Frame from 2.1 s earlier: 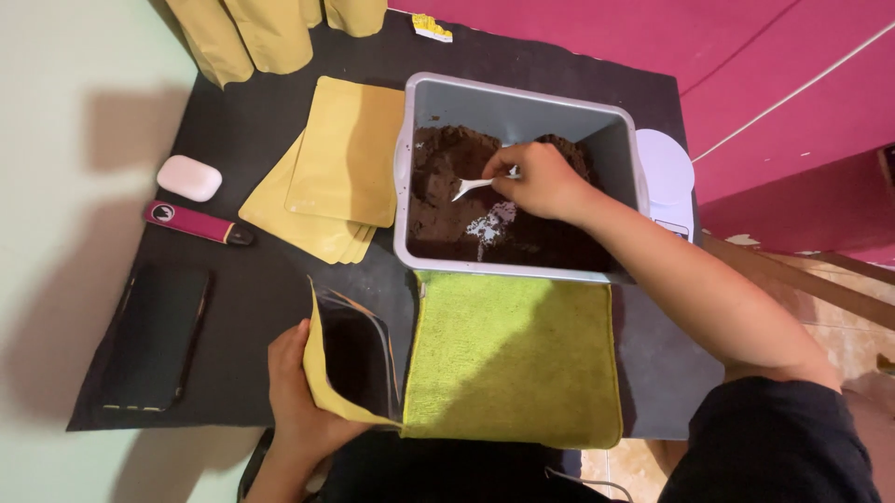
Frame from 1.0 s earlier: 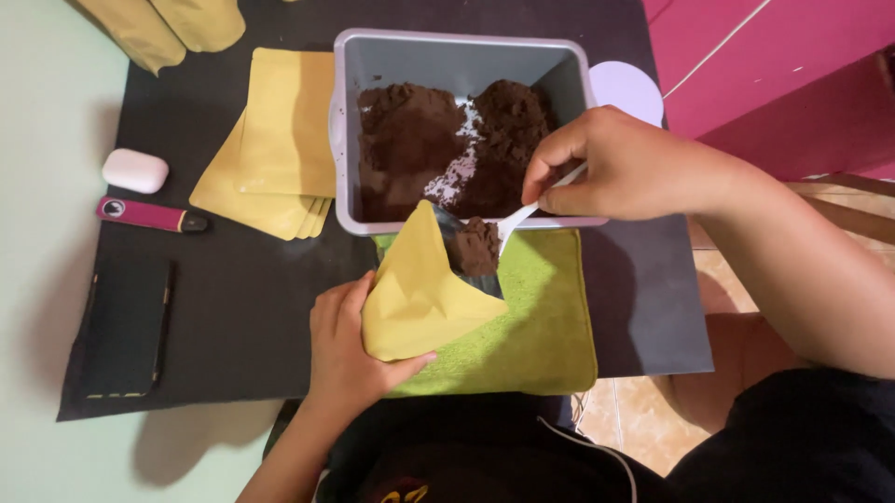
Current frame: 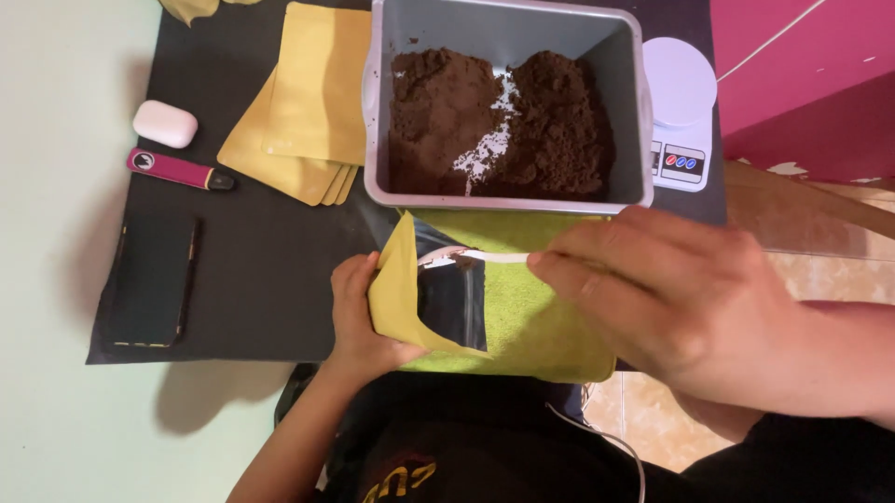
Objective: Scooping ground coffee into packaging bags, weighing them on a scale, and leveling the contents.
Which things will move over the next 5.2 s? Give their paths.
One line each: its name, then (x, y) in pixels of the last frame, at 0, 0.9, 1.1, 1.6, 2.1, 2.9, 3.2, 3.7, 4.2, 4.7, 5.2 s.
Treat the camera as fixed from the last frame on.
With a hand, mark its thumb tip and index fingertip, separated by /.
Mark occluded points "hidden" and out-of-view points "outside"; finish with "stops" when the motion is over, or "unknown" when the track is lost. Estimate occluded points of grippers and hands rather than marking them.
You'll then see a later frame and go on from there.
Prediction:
white plastic spoon: (489, 257) (546, 77) (523, 49) (487, 49) (476, 51) (451, 65) (449, 64) (449, 66) (499, 63) (566, 84) (519, 332)
open yellow foil-lined pouch: (424, 293) (376, 284) (388, 296) (397, 325) (402, 322) (397, 312) (394, 297) (383, 272) (380, 205) (417, 207) (443, 280)
left hand: (430, 334)/(371, 256) (417, 308)/(341, 244) (399, 304)/(342, 251) (390, 296)/(347, 255) (398, 304)/(348, 257) (410, 307)/(345, 249) (416, 311)/(341, 246) (411, 323)/(339, 247) (393, 290)/(319, 193) (414, 294)/(358, 197) (458, 322)/(395, 242)
right hand: (564, 269)/(545, 267) (596, 57)/(588, 64) (564, 32)/(557, 39) (516, 31)/(522, 27) (505, 37)/(506, 42) (478, 55)/(466, 61) (474, 56)/(463, 62) (468, 56)/(463, 63) (521, 56)/(516, 56) (596, 67)/(578, 69) (531, 354)/(507, 329)

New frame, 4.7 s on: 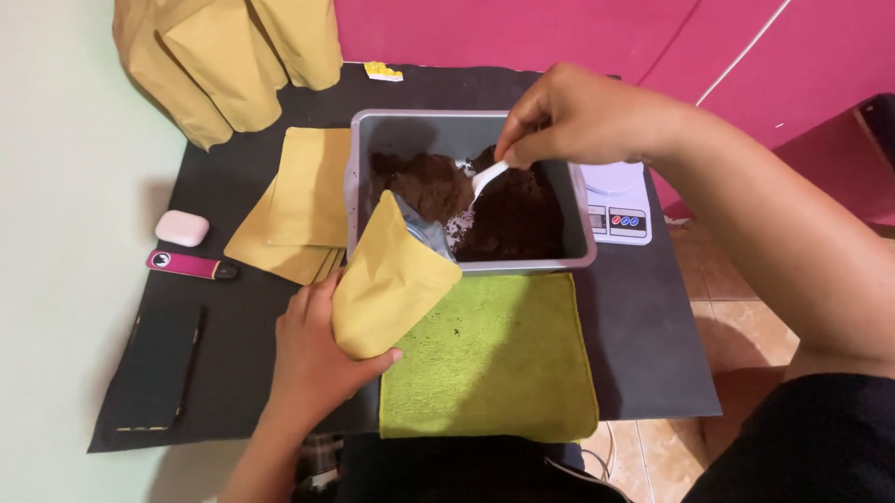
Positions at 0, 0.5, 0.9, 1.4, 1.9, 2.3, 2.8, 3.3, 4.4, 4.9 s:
white plastic spoon: (491, 173) (447, 362) (529, 480) (599, 491) (542, 440) (507, 409) hidden hidden (477, 416) hidden
open yellow foil-lined pouch: (393, 279) (417, 341) (494, 437) (500, 454) (487, 437) (490, 376) (493, 380) (492, 370) (457, 357) (467, 357)
left hand: (394, 358)/(341, 276) (434, 380)/(372, 310) (487, 413)/(447, 367) (495, 415)/(479, 403) (490, 396)/(473, 385) (523, 434)/(448, 345) (526, 425)/(455, 340) (523, 419)/(442, 329) (513, 396)/(404, 342) (514, 398)/(412, 340)
right hand: (509, 159)/(499, 162) (461, 374)/(437, 352) (598, 484)/(583, 490) (553, 473)/(504, 452) (530, 434)/(538, 467) (551, 414)/(563, 420) (493, 353)/(503, 346) (499, 340)/(499, 337) (502, 407)/(502, 408) (500, 393)/(509, 393)

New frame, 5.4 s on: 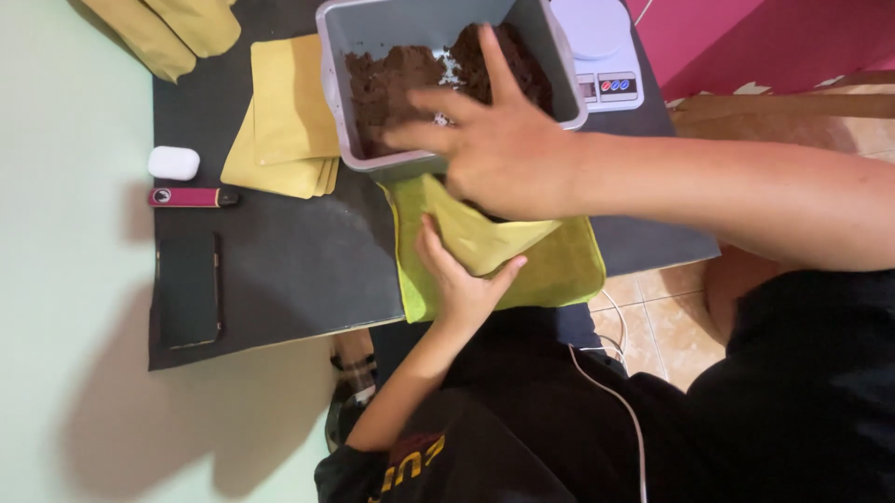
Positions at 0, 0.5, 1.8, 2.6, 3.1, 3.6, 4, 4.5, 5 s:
white plastic spoon: hidden hidden (555, 33) (538, 84) stops
open yellow foil-lined pouch: (482, 231) (493, 224) (482, 228) (621, 176) (630, 91) outside stops
left hand: (522, 259)/(427, 219) (525, 261)/(430, 214) (518, 265)/(428, 217) (533, 291)/(452, 226) (519, 294)/(463, 229) (519, 291)/(474, 227) (538, 279)/(520, 233) (463, 238)/(456, 212) (450, 220)/(453, 229)
right hand: (461, 198)/(465, 199) (536, 207)/(522, 213) (578, 7)/outside (684, 172)/(690, 168) unknown

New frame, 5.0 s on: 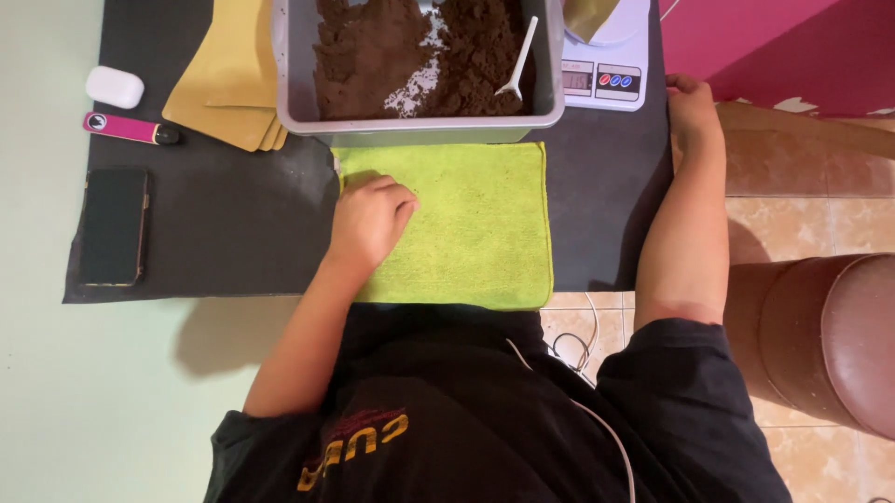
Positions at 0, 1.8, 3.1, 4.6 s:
white plastic spoon: (520, 64) (520, 64) (526, 67) (497, 97)
open yellow foil-lined pouch: (590, 17) outside (397, 199) (399, 231)
left hand: (407, 201)/(409, 211) (339, 203)/(375, 200) (365, 259)/(375, 127) (385, 247)/(375, 140)
right hand: (662, 96)/(645, 85) outside (520, 52)/(523, 53) (526, 81)/(512, 75)

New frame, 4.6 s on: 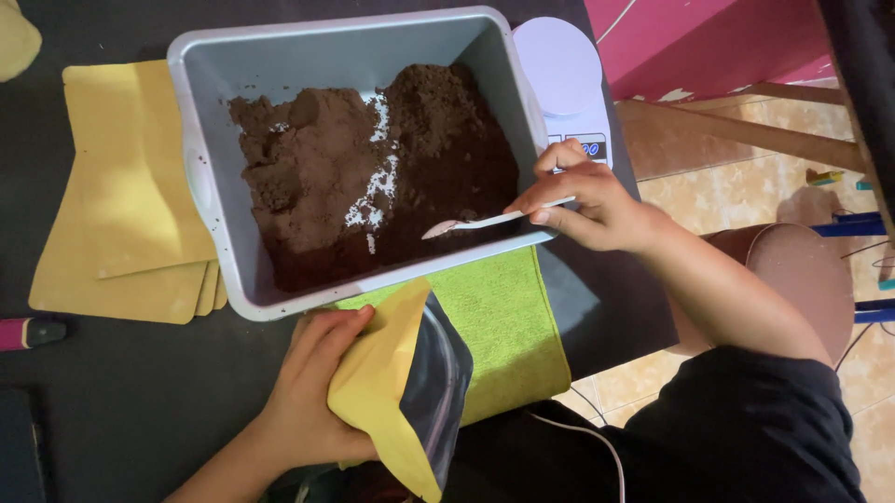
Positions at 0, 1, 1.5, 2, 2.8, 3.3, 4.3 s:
white plastic spoon: (489, 221) (515, 204) (585, 126) (571, 41) (628, 73) (533, 157) (640, 26)
open yellow foil-lined pouch: (403, 384) (285, 333) (370, 135) (396, 144) (376, 136) (384, 139) (404, 151)
left hand: (407, 435)/(365, 311) (368, 460)/(247, 287) (380, 218)/(295, 84) (377, 234)/(338, 95) (388, 244)/(322, 88) (389, 250)/(325, 88) (393, 255)/(355, 106)
right hand: (533, 217)/(514, 208) (565, 186)/(561, 184) (643, 105)/(643, 106) outside (747, 92)/(744, 72) (576, 152)/(566, 143) outside

